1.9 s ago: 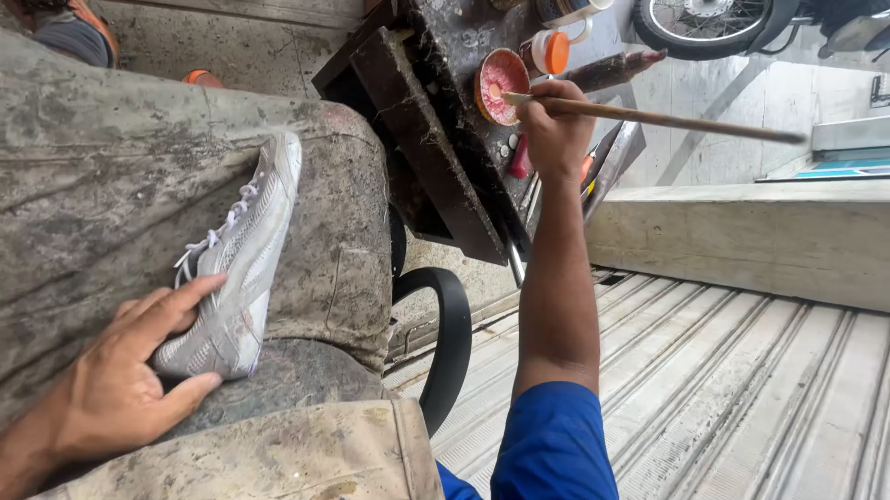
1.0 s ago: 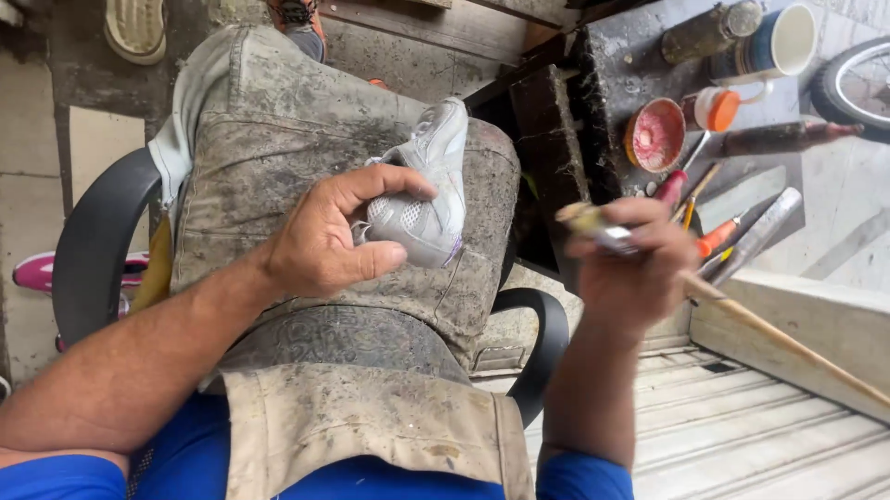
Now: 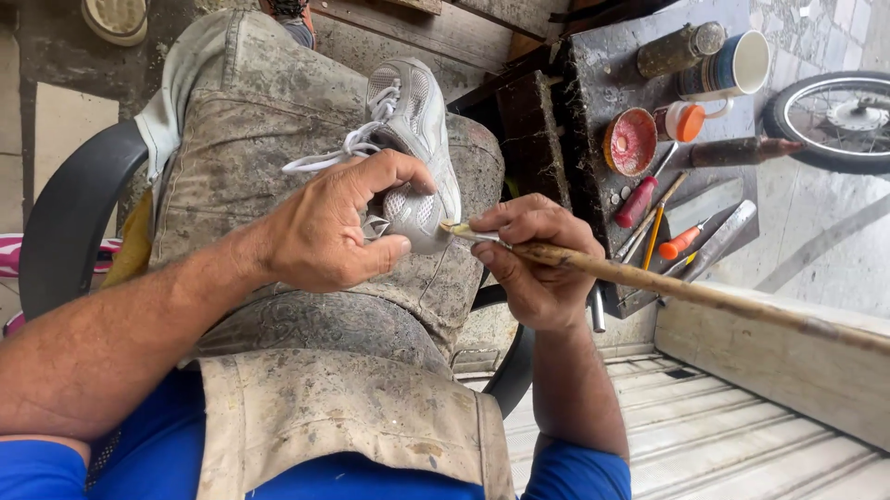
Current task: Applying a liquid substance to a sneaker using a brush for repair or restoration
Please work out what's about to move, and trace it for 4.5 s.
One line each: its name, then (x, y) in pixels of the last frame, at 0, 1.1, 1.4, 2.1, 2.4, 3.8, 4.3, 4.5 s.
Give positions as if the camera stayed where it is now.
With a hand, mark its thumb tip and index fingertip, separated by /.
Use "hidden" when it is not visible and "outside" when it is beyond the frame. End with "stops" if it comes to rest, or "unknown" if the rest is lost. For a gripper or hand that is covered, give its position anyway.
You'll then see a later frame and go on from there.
gray and white sneaker: (414, 156) (460, 146) (461, 151) (450, 112) (442, 105) (443, 111) (453, 122) (451, 133)
long wooden-handled brush: (667, 286) (771, 302) (741, 294) (732, 273) (696, 317) (712, 239) (713, 229) (718, 227)
left hand: (397, 244)/(425, 190) (460, 159)/(466, 119) (462, 166)/(465, 124) (453, 167)/(460, 119) (456, 172)/(459, 124) (413, 228)/(430, 197) (402, 232)/(425, 211) (388, 235)/(407, 216)
right hand: (480, 248)/(505, 245) (534, 202)/(570, 200) (535, 206)/(568, 204) (524, 184)/(559, 183) (504, 194)/(534, 203) (511, 197)/(553, 195) (516, 195)/(553, 195) (520, 174)/(559, 185)

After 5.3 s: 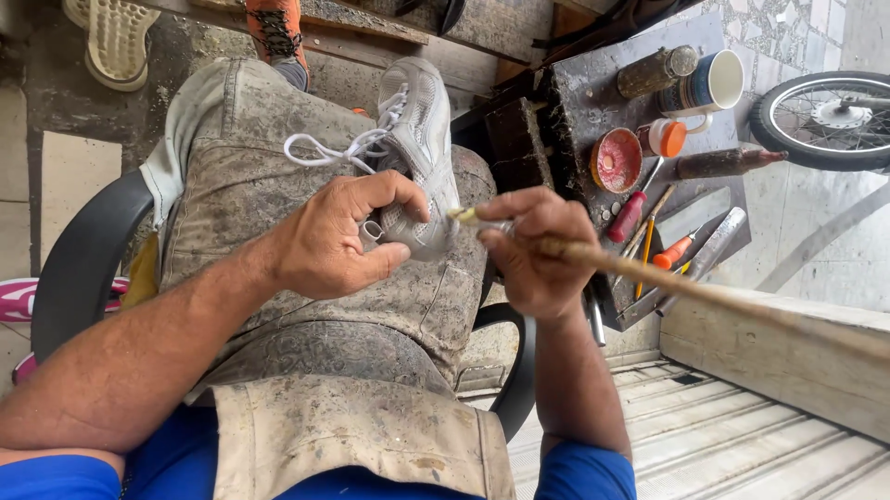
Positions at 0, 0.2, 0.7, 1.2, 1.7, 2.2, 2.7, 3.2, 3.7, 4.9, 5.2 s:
gray and white sneaker: (419, 161) (415, 157) (444, 142) (438, 163) (415, 138) (455, 117) (481, 177) (482, 183) (477, 167) (452, 147) (448, 148)
long wooden-handled brush: (674, 283) (681, 312) (711, 282) (813, 247) (753, 179) (746, 217) (773, 232) (768, 256) (615, 361) (751, 292) (728, 311)
left hand: (406, 248)/(422, 216) (415, 226)/(428, 189) (416, 232)/(431, 195) (401, 246)/(427, 176) (395, 184)/(391, 100) (428, 142)/(451, 75) (451, 203)/(485, 148) (453, 210)/(490, 153) (465, 184)/(484, 116) (440, 224)/(444, 207) (423, 218)/(429, 201)
right hand: (487, 229)/(515, 245) (475, 239)/(511, 246) (488, 250)/(528, 271) (642, 187)/(669, 191) (635, 163)/(640, 157) (670, 161)/(672, 184) (551, 208)/(587, 190) (549, 218)/(579, 210) (507, 252)/(505, 264) (563, 204)/(596, 209) (526, 234)/(566, 236)

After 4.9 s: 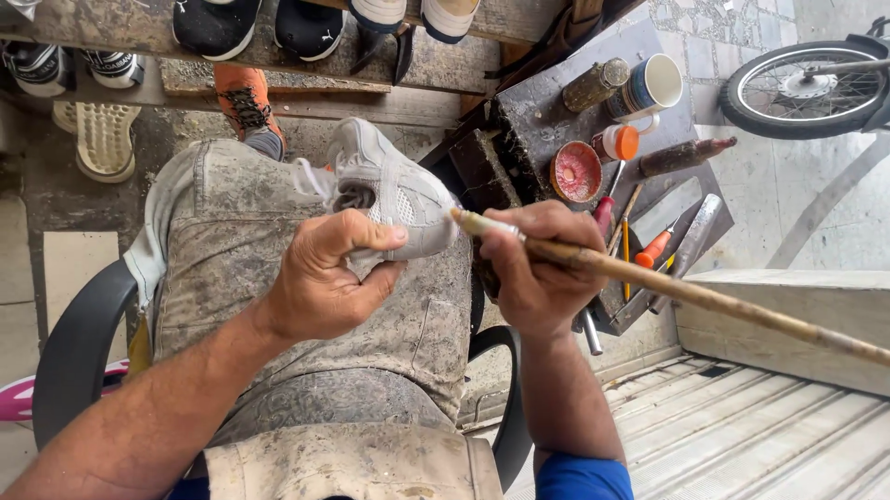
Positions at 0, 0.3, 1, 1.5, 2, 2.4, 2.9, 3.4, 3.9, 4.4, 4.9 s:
gray and white sneaker: (394, 192) (391, 192) (390, 205) (385, 200) (393, 241) (395, 253) (402, 262) (406, 286) (410, 287) (397, 279) (385, 282)
long wooden-handled brush: (674, 287) (663, 307) (654, 228) (643, 258) (721, 205) (726, 199) (672, 269) (628, 256) (626, 231) (590, 363) (539, 372)
left hand: (396, 263)/(394, 247) (381, 260)/(380, 244) (366, 281)/(378, 281) (349, 269)/(357, 257) (377, 248)/(378, 164) (388, 248)/(401, 199) (401, 254)/(423, 208) (395, 289)/(427, 245) (391, 298)/(427, 251) (393, 280)/(416, 237) (386, 264)/(407, 223)
right hand: (494, 230)/(524, 231) (470, 262)/(506, 258) (460, 255)/(491, 241) (448, 282)/(481, 279) (593, 180)/(600, 177) (600, 176)/(612, 173) (611, 228)/(587, 232) (471, 270)/(489, 262) (478, 247)/(491, 242) (444, 296)/(453, 302) (430, 290)/(432, 300)

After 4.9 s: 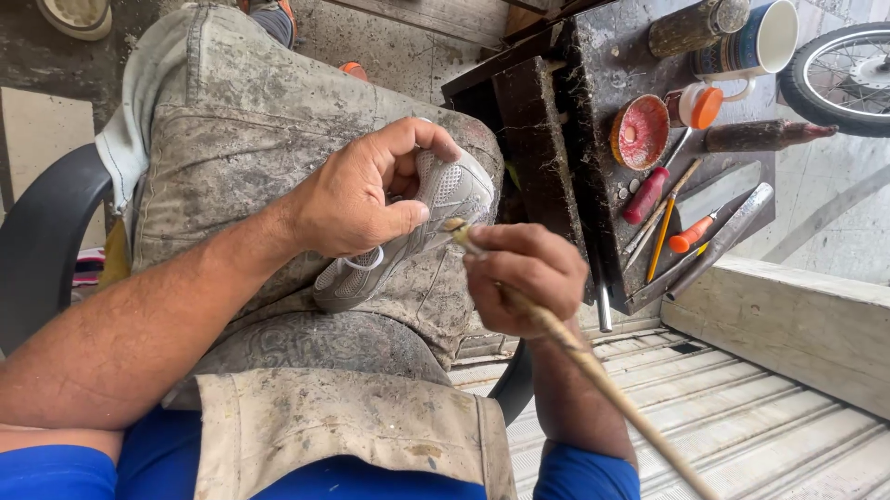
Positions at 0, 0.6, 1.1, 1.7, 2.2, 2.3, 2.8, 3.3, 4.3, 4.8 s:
gray and white sneaker: (417, 229) (417, 224) (446, 222) (444, 177) (454, 190) (458, 202) (444, 219) (407, 220) (432, 218) (433, 215)
long wooden-handled brush: (591, 371) (703, 305) (764, 268) (776, 355) (809, 224) (800, 232) (788, 237) (761, 250) (792, 215) (648, 236)
left hand: (421, 207)/(455, 162) (412, 212)/(444, 158) (413, 241)/(447, 190) (417, 249)/(439, 268) (424, 287)/(457, 326) (414, 279)/(447, 309) (444, 195)/(459, 128) (420, 204)/(438, 129) (442, 203)/(452, 151) (433, 204)/(454, 160)
right hand: (474, 251)/(475, 263) (525, 209)/(541, 233) (574, 204)/(602, 210) (538, 279)/(582, 284) (561, 223)/(600, 225) (581, 190)/(609, 195) (564, 191)/(591, 193) (619, 178)/(624, 186) (697, 148)/(696, 167) (494, 213)/(514, 203)

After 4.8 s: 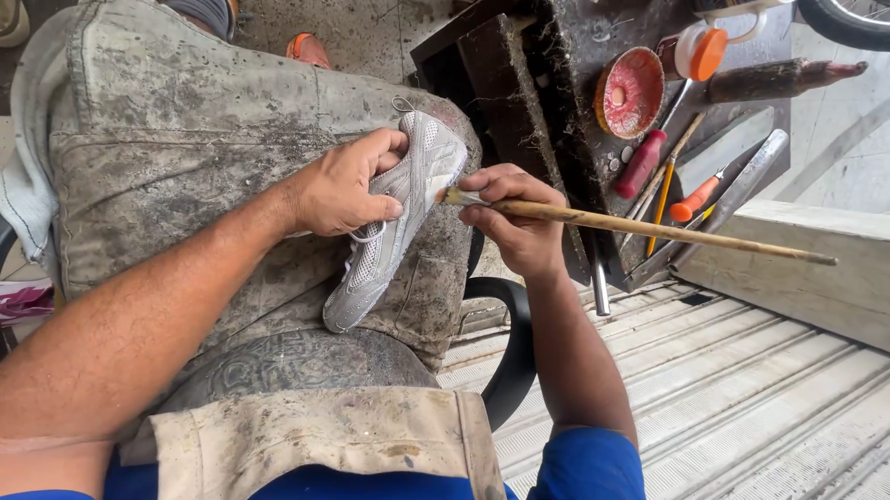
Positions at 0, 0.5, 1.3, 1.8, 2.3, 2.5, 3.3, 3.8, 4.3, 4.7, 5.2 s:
gray and white sneaker: (398, 219) (395, 220) (394, 216) (392, 215) (392, 214) (390, 215) (386, 218) (370, 203) (307, 230) (314, 254) (312, 260)
long wooden-handled brush: (640, 228) (653, 225) (633, 235) (611, 270) (608, 294) (646, 252) (657, 179) (774, 245) (781, 295) (807, 135) (757, 165)
left hand: (396, 208)/(416, 154) (394, 210)/(415, 154) (393, 208)/(415, 154) (387, 205)/(412, 149) (391, 203)/(415, 147) (388, 202)/(412, 143) (388, 201)/(406, 143) (361, 217)/(370, 142) (294, 240)/(282, 138) (302, 276)/(285, 170) (299, 278)/(281, 172)
right hand: (464, 213)/(485, 200) (464, 179)/(485, 177) (440, 219)/(455, 220) (417, 240)/(433, 244) (421, 234)/(431, 245) (440, 199)/(456, 207) (428, 210)/(437, 209) (662, 201)/(660, 209) (696, 183)/(691, 189) (636, 94)/(661, 96) (677, 103)/(678, 120)

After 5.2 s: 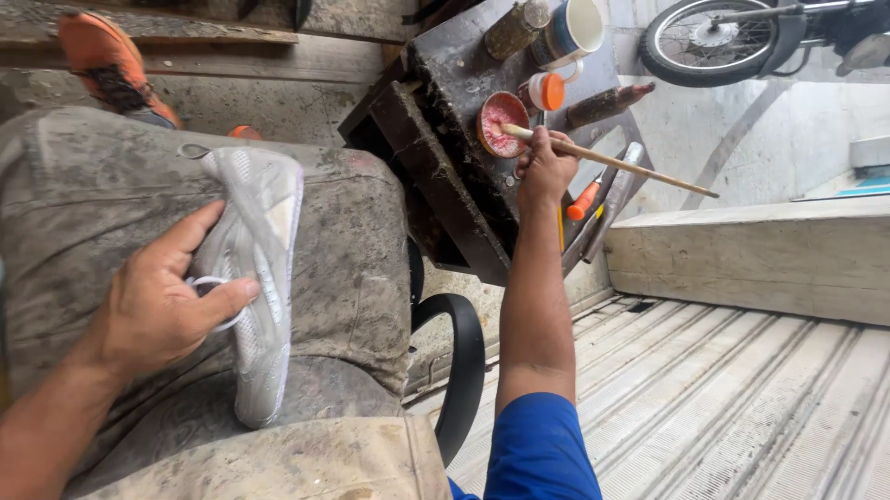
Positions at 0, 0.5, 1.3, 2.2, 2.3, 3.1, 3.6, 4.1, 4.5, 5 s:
gray and white sneaker: (259, 275) (274, 274) (281, 287) (271, 282) (270, 281) (271, 283) (283, 286) stops
long wooden-handled brush: (609, 161) (535, 290) (501, 320) (466, 358) (463, 367) (483, 352) (498, 345) (496, 343) (510, 352) (486, 303)
left hand: (248, 289)/(225, 207) (265, 289)/(248, 200) (267, 312)/(255, 216) (256, 293)/(253, 212) (253, 291)/(249, 210) (253, 299)/(252, 212) (267, 303)/(257, 210) (266, 298)/(272, 218) (266, 303)/(274, 220) (272, 306)/(262, 213)
right hand: (541, 127)/(546, 139) (413, 302)/(431, 282) (330, 325)/(348, 322) (314, 379)/(326, 382) (307, 395)/(317, 397) (318, 338)/(333, 341) (322, 323)/(337, 323) (310, 306)/(327, 319) (332, 267)/(341, 283) (322, 319)/(334, 324)

